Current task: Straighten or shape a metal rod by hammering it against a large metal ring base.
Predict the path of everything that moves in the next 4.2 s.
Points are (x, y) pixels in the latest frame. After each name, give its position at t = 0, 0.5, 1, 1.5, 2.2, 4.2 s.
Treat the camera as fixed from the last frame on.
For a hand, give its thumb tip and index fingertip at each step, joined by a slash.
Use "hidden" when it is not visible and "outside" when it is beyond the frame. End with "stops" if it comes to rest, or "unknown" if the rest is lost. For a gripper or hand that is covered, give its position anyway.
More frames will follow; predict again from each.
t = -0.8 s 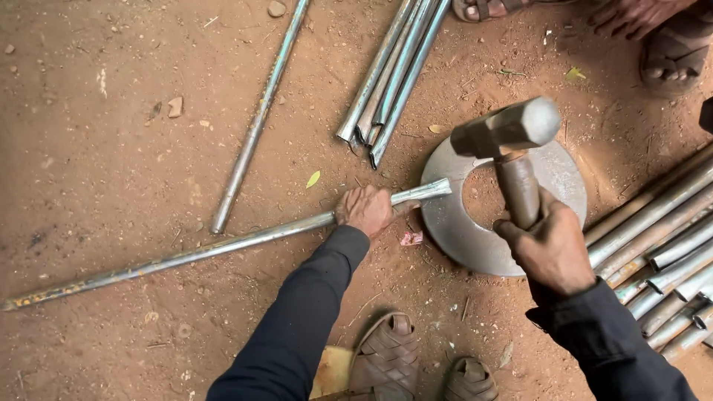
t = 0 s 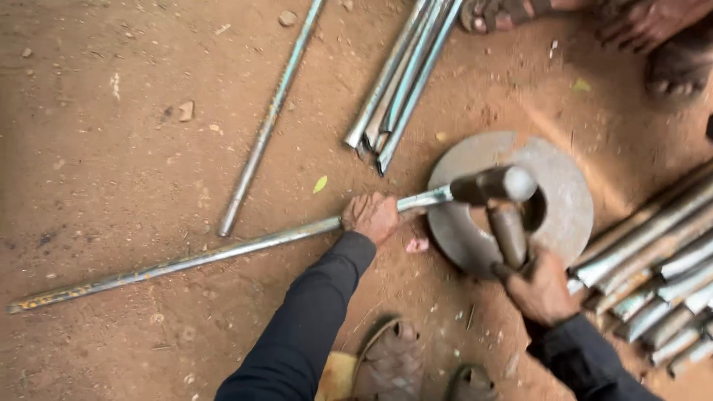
sledgehammer with metal handle: (501, 212) (486, 189) (492, 209) (509, 257) (510, 256) (521, 298)
long metal pipe: (234, 250) (233, 244) (225, 241) (234, 234) (246, 222) (263, 84)
left hand: (421, 209)/(387, 209) (417, 212)/(382, 214) (415, 209)/(380, 208) (407, 205)/(390, 193) (422, 198)/(387, 206) (404, 94)/(402, 80)
right hand: (494, 268)/(508, 234) (487, 248)/(501, 221) (487, 262)/(499, 235) (503, 301)/(518, 279) (499, 304)/(522, 280) (511, 340)/(521, 329)

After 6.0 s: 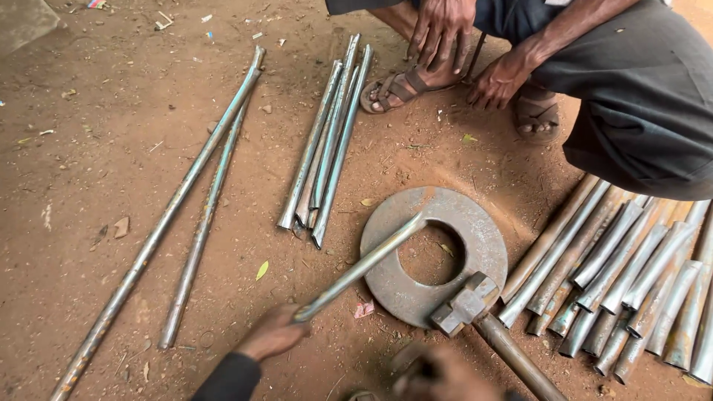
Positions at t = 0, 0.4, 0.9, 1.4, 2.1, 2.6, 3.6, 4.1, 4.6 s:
sledgehammer with metal handle: (488, 327) (484, 317) (491, 316) (482, 316) (485, 316) (458, 224) (430, 217) (423, 219) (433, 220)
short metal pipe with flared end: (351, 275) (266, 297) (186, 283) (249, 318) (257, 307) (247, 308) stops
left hand: (313, 328)/(311, 319) (248, 329)/(240, 333) (166, 263)/(187, 271) (239, 298)/(264, 307) (302, 299)/(279, 301) (302, 294)/(269, 309) (300, 297)/(276, 295) (297, 296)/(270, 298) (298, 295)/(269, 300)
right hand: (416, 371)/(412, 354) (506, 301)/(511, 297) (487, 330)/(501, 305) (479, 334)/(495, 309) (484, 344)/(493, 335) (447, 265)/(458, 228) (425, 257)/(432, 232) (417, 259)/(426, 234) (419, 255)/(425, 221)

